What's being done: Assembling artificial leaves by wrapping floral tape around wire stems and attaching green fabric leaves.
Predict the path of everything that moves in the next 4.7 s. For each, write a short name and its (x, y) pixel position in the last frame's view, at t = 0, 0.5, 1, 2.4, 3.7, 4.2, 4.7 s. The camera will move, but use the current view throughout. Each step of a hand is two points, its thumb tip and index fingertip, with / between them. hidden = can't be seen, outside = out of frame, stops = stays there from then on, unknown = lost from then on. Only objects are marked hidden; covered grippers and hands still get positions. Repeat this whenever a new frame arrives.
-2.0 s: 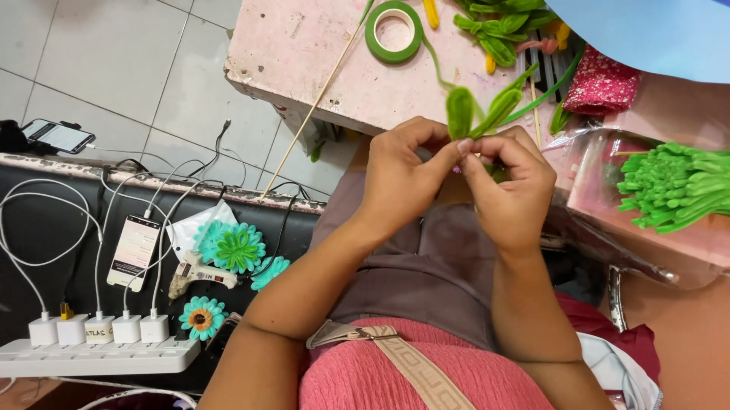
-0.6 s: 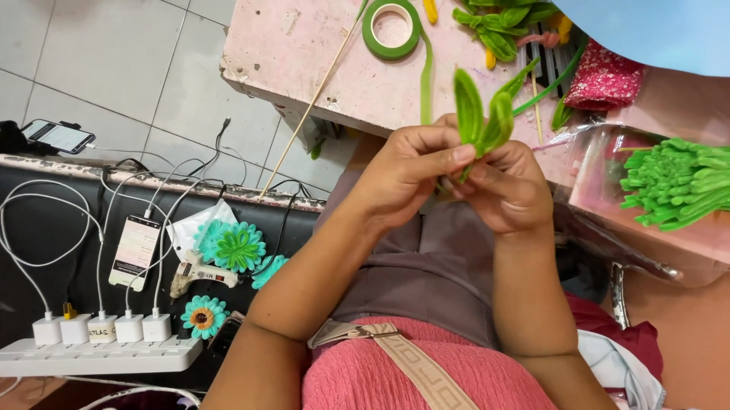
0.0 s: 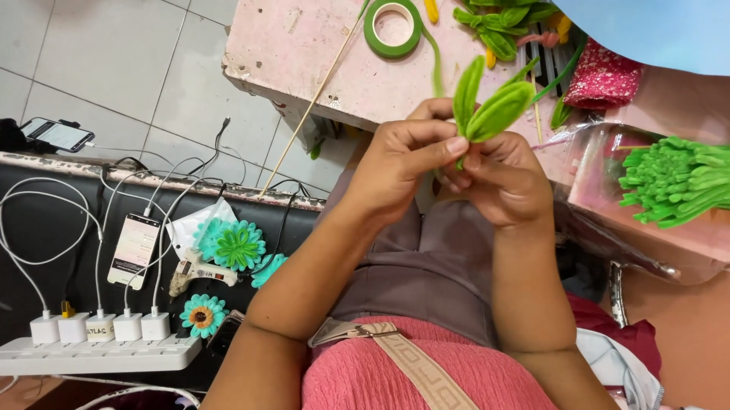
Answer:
pair of green fuzzy leaves: (481, 109) (441, 98) (476, 77) (453, 100) (413, 86) (387, 74) (425, 106)
left hand: (462, 141)/(467, 141) (456, 130)/(459, 121) (462, 129)/(452, 114) (442, 113)/(435, 114) (408, 108)/(404, 115) (398, 95)/(389, 100) (422, 128)/(414, 132)
right hand: (462, 157)/(461, 157) (451, 138)/(451, 153) (453, 131)/(457, 136) (440, 129)/(442, 125) (406, 147)/(414, 120) (396, 136)/(395, 131) (420, 138)/(427, 127)

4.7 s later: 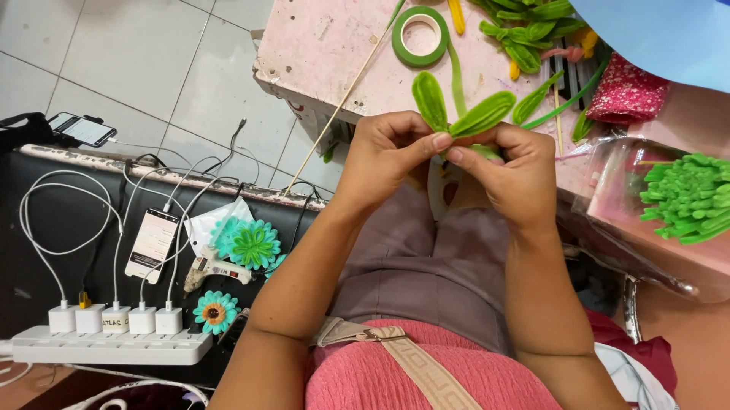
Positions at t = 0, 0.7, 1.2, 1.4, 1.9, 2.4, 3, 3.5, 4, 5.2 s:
pair of green fuzzy leaves: (454, 114) (465, 104) (475, 113) (471, 123) (475, 116) (472, 113) (470, 117) (458, 109) (432, 45) (453, 17)
wooden skewer stem with green leaves: (349, 91) (349, 91) (349, 91) (349, 91) (349, 91) (349, 91) (349, 91) (349, 91) (349, 91) (424, 57)
left hand: (450, 136)/(442, 139) (452, 156)/(438, 128) (447, 159)/(423, 113) (441, 164)/(425, 116) (450, 158)/(447, 150) (444, 151)/(449, 163) (461, 151)/(444, 137) (446, 131)/(448, 133) (424, 73)/(419, 67) (411, 63)/(415, 56)
right hand: (447, 145)/(454, 135) (449, 144)/(452, 138) (449, 147)/(450, 137) (443, 153)/(446, 147) (450, 146)/(465, 147) (456, 146)/(457, 146) (454, 147)/(463, 148) (454, 146)/(454, 142) (425, 88)/(425, 90) (431, 50)/(429, 55)

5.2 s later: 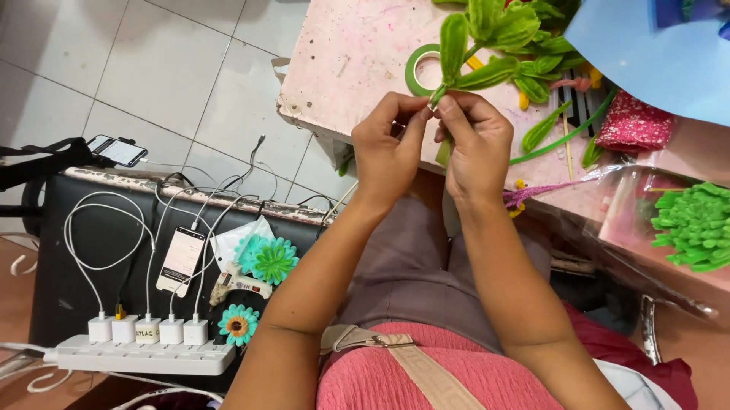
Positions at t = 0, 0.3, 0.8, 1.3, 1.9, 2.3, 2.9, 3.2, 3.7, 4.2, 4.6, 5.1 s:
pair of green fuzzy leaves: (462, 68) (478, 74) (471, 89) (465, 106) (470, 113) (483, 118) (476, 119) (494, 127) (525, 169) (497, 117) (525, 122) (523, 120)
wooden skewer stem with green leaves: (436, 105) (450, 117) (448, 134) (447, 144) (452, 152) (459, 143) (457, 147) (469, 153) (491, 191) (476, 153) (491, 158) (488, 159)
left hand: (424, 109)/(427, 104) (440, 124)/(441, 119) (445, 114)/(437, 109) (453, 125)/(444, 112) (452, 131)/(454, 118) (452, 143)/(454, 126) (452, 151)/(452, 139) (464, 159)/(469, 148) (485, 189)/(491, 184) (474, 165)/(474, 156) (480, 167)/(488, 164) (490, 170)/(490, 162)
right hand: (442, 95)/(440, 99) (456, 107)/(455, 108) (454, 121)/(455, 121) (451, 131)/(452, 136) (459, 137)/(462, 128) (461, 138)/(467, 129) (466, 140)/(471, 130) (472, 137)/(480, 138) (510, 177)/(490, 160) (484, 150)/(488, 145) (498, 155)/(502, 154) (495, 148)/(508, 132)

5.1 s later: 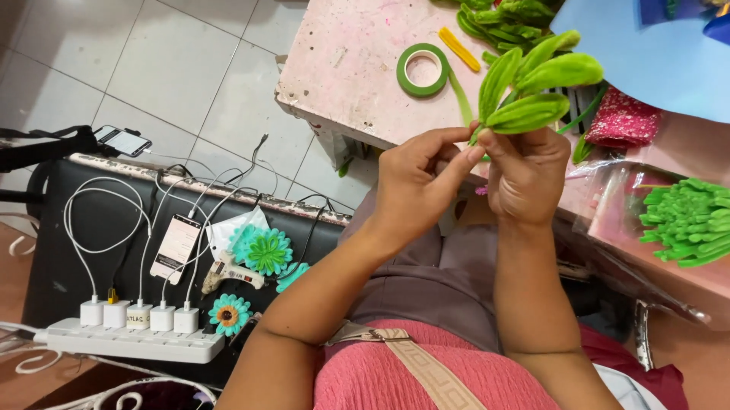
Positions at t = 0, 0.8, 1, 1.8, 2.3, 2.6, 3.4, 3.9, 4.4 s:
pair of green fuzzy leaves: (509, 102) (525, 123) (521, 114) (489, 100) (494, 94) (488, 83) (502, 79) (513, 93) (483, 79)
wooden skewer stem with green leaves: (473, 139) (488, 148) (485, 146) (464, 137) (459, 125) (460, 133) (455, 130) (460, 152) (443, 139)
left hand: (473, 148)/(475, 141) (482, 153)/(482, 149) (477, 151)/(479, 144) (462, 144)/(466, 147) (453, 135)/(454, 130) (452, 133)/(456, 142) (452, 137)/(447, 130) (451, 152)/(456, 149) (438, 136)/(442, 140)
right hand: (484, 134)/(497, 118) (497, 147)/(504, 136) (495, 142)/(499, 135) (479, 137)/(475, 141) (472, 127)/(475, 120) (469, 128)/(465, 123) (471, 121)/(471, 127) (472, 134)/(466, 136) (458, 128)/(452, 132)

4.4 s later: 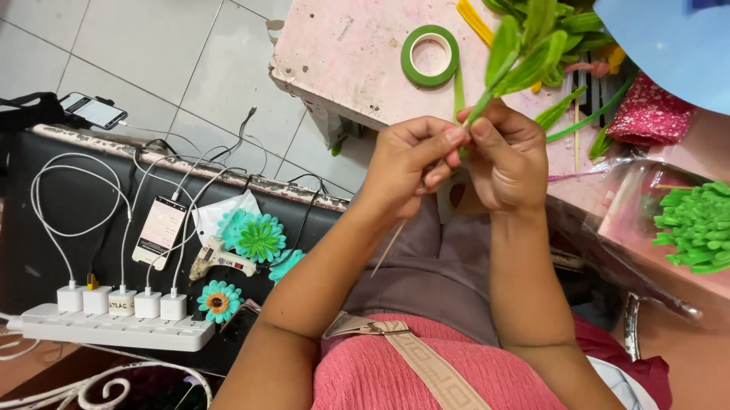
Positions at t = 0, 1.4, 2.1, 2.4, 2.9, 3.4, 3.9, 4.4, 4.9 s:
pair of green fuzzy leaves: (513, 66) (530, 57) (539, 6) outside (488, 4) (482, 39) (475, 61) (480, 88) (494, 93)
wooden skewer stem with green leaves: (462, 132) (472, 141) (469, 116) (456, 103) (452, 86) (466, 107) (463, 106) (473, 94) (483, 102)
left hand: (458, 129)/(461, 133) (463, 140)/(471, 142) (460, 111)/(466, 119) (452, 104)/(460, 106) (475, 34)/(464, 37) (479, 73)/(472, 73) (479, 89)/(463, 88) (476, 104)/(455, 108) (486, 111)/(458, 116)
right hand: (479, 121)/(471, 124) (487, 116)/(473, 116) (484, 93)/(473, 93) (470, 87)/(467, 91) (453, 73)/(446, 74) (470, 109)/(466, 107) (515, 81)/(528, 39) (508, 74)/(521, 67) (554, 24)/(554, 32)

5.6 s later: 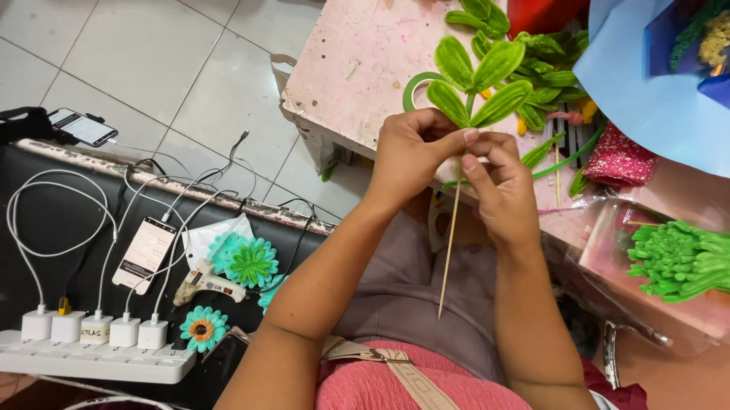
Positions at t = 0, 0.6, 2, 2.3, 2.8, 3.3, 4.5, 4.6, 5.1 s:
pair of green fuzzy leaves: (474, 109) (476, 118) (466, 80) (523, 109) (441, 46) (407, 38) (437, 74) stops
wooden skewer stem with green leaves: (461, 171) (465, 174) (444, 130) (477, 149) (417, 90) (388, 74) (368, 121) stops
roll of green floral tape: (427, 96) (427, 96) (427, 96) (427, 96) (418, 114) (428, 121) (432, 127) stops
single green fuzzy leaf: hidden hidden hidden hidden hidden hidden (567, 127) (553, 137) (506, 171)
left hand: (473, 133)/(463, 132) (476, 143)/(471, 142) (443, 129)/(433, 141) (462, 139)/(451, 149) (408, 93)/(411, 108) (381, 82)/(371, 85) (542, 142)/(532, 141) (530, 156)/(522, 149) (525, 173)/(513, 173)
right hand: (472, 154)/(473, 141) (466, 169)/(472, 177) (449, 135)/(446, 135) (432, 140)/(430, 147) (536, 110)/(507, 112) (573, 158)/(593, 141) (544, 149)/(541, 144) (534, 154)/(530, 151) (510, 192)/(500, 203)

